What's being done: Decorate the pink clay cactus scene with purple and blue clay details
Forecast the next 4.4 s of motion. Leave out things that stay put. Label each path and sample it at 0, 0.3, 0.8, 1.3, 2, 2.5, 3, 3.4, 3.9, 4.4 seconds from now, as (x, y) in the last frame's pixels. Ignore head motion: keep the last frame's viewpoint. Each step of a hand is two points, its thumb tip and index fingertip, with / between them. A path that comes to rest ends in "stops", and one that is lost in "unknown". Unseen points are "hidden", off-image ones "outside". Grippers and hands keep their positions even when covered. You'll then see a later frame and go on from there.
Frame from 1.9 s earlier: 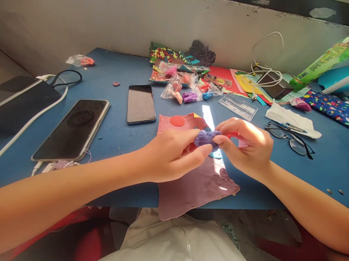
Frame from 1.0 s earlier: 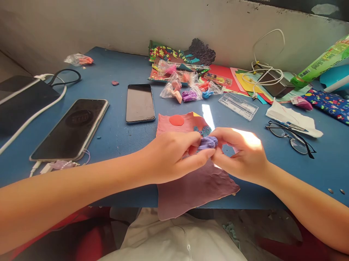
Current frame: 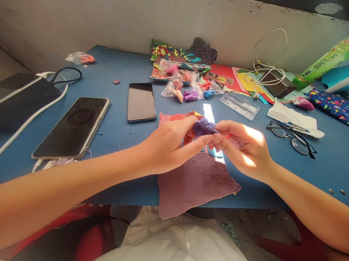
purple clay lump: (204, 128) (203, 125) (206, 136) (216, 133) (244, 139) hidden hidden hidden hidden hidden
left hand: (211, 140)/(203, 140) (203, 132)/(199, 144) (203, 147)/(190, 155) (200, 137)/(183, 152) (198, 145)/(184, 156) (199, 146)/(185, 157) (198, 147)/(187, 156) (200, 147)/(185, 158) stops
right hand: (212, 138)/(211, 136) (204, 146)/(203, 134) (204, 148)/(202, 125) (218, 137)/(207, 136) (224, 130)/(238, 147) (241, 139)/(223, 152) (210, 137)/(218, 149) (215, 141)/(231, 160) (213, 145)/(234, 166) (206, 157)/(224, 171)

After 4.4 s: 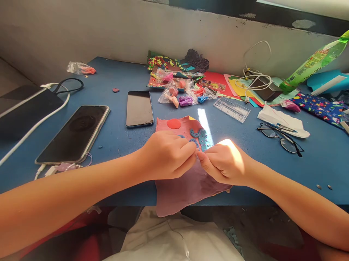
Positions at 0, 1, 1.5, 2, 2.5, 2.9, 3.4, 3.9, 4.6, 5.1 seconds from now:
purple clay lump: hidden hidden hidden hidden (215, 144) (217, 141) (212, 137) (199, 134) (201, 135) (196, 134)
left hand: (193, 150)/(180, 159) (194, 147)/(181, 158) (193, 148)/(181, 158) (194, 148)/(181, 159) (193, 148)/(181, 156) (193, 147)/(180, 156) (193, 147)/(181, 156) (200, 143)/(189, 143) (200, 129)/(200, 133) (193, 125)/(198, 133)
right hand: (199, 157)/(216, 170) (216, 147)/(225, 165) (210, 146)/(226, 166) (212, 150)/(225, 169) (206, 148)/(203, 148) (219, 157)/(209, 145) (212, 148)/(206, 137) (199, 144)/(191, 125) (205, 140)/(196, 130) (205, 142)/(192, 139)

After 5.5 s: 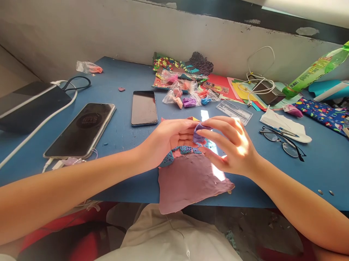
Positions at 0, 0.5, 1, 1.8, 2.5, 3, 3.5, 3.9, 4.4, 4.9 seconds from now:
purple clay lump: (199, 134) (203, 130) (203, 132) (201, 140) (202, 138) (204, 140) (207, 144) (209, 143) (205, 137) (202, 143)
left hand: (192, 122)/(206, 131) (193, 126)/(210, 123) (193, 125)/(206, 122) (204, 131)/(215, 138) (206, 133)/(220, 138) (195, 121)/(203, 129) (199, 131)/(202, 138) (211, 133)/(210, 143) (207, 131)/(208, 147) (214, 140)/(203, 156)
right hand: (202, 146)/(198, 137) (203, 136)/(204, 132) (207, 140)/(202, 140) (211, 149)/(200, 147) (210, 145)/(200, 143) (212, 145)/(201, 143) (213, 140)/(206, 144) (210, 150)/(201, 125) (201, 145)/(199, 130) (196, 159)/(199, 137)

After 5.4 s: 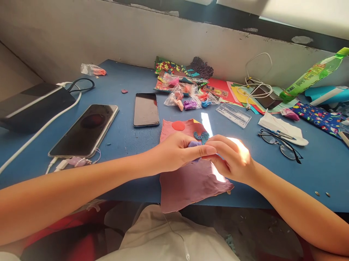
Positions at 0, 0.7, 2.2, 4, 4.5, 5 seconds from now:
purple clay lump: (194, 146) (212, 151) hidden hidden hidden hidden
left hand: (225, 151)/(185, 159) (216, 139)/(201, 169) (212, 182)/(183, 183) unknown
right hand: (208, 153)/(204, 156) (200, 155)/(198, 140) (206, 160)/(211, 172) unknown

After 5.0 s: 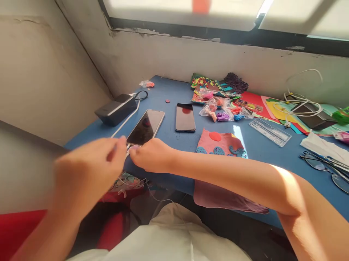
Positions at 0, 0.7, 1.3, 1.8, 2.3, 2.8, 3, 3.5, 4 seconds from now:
purple clay lump: hidden hidden hidden hidden hidden (228, 135) (235, 146) (235, 148) (238, 134)
thick white charging cable: (121, 128) (97, 147) (93, 150) (95, 149) (97, 148) (110, 140) stops
left hand: (118, 143)/(114, 152) (119, 154)/(119, 157) (128, 153)/(130, 156) (128, 151)/(130, 154) (130, 149)/(132, 155) (193, 150)/(187, 160) (249, 145)/(224, 161) (240, 147)/(226, 160) (222, 131)/(223, 139)
right hand: (140, 157)/(136, 161) (146, 120)/(159, 128) (156, 112)/(156, 113) (156, 112)/(155, 112) (156, 112)/(155, 114) (228, 140)/(218, 133) (232, 152)/(228, 132) (235, 153)/(233, 150) (250, 137)/(253, 136)

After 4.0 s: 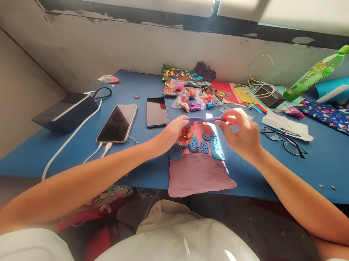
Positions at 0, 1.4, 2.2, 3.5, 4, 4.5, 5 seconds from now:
purple clay lump: (204, 120) (160, 111) hidden (159, 116) (173, 129) hidden hidden
pink clay slab with blue cacti: (196, 158) (196, 158) (198, 158) (186, 149) (198, 161) stops
pink sculpting tool: hidden (264, 118) hidden (226, 149) (243, 122) (245, 130) (226, 134)
left hand: (189, 119)/(191, 127) (166, 108)/(159, 122) (135, 117)/(119, 121) (171, 123)/(160, 128) (180, 128)/(177, 133) (193, 148)/(198, 149) (189, 146)/(193, 148)
right hand: (215, 121)/(218, 120) (255, 124)/(259, 125) (199, 134)/(204, 134) (225, 146)/(222, 149) (227, 117)/(243, 121) (221, 118)/(222, 141) (202, 127)/(213, 143)

